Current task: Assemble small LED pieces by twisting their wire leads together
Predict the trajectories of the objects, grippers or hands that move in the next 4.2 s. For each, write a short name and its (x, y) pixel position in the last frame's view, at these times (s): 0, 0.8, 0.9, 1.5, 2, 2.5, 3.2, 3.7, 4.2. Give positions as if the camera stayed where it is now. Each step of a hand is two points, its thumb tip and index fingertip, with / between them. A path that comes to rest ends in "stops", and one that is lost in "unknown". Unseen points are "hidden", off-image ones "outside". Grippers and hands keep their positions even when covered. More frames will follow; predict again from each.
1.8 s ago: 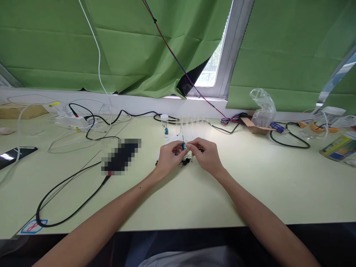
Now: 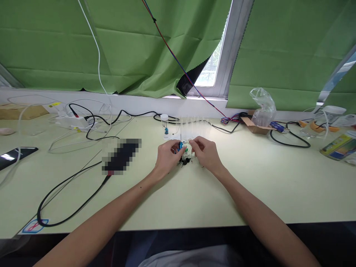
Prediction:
right hand: (189, 141)/(192, 148) (189, 143)/(191, 145) (189, 142)/(191, 145) (192, 152)/(189, 150) (193, 156)/(190, 159) (191, 154)/(188, 156) (185, 165)/(186, 163) (187, 163)/(188, 164) (185, 161)/(187, 162)

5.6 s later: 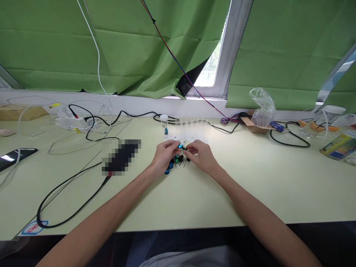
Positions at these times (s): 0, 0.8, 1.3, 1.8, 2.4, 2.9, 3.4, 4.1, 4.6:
right hand: (185, 152)/(185, 151) (186, 148)/(186, 146) (187, 144)/(189, 143) (188, 141)/(190, 144) (186, 145)/(189, 143) (188, 142)/(189, 148) (191, 138)/(191, 154) (187, 144)/(189, 145) (189, 142)/(188, 147)

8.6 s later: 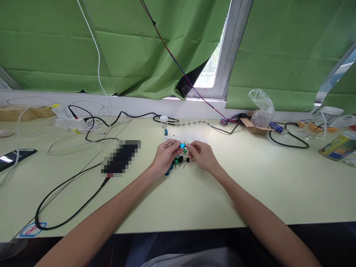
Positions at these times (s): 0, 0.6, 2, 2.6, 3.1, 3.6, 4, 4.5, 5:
right hand: (187, 145)/(188, 152) (186, 146)/(188, 145) (187, 145)/(187, 143) (187, 147)/(188, 142) (186, 148)/(187, 143) stops

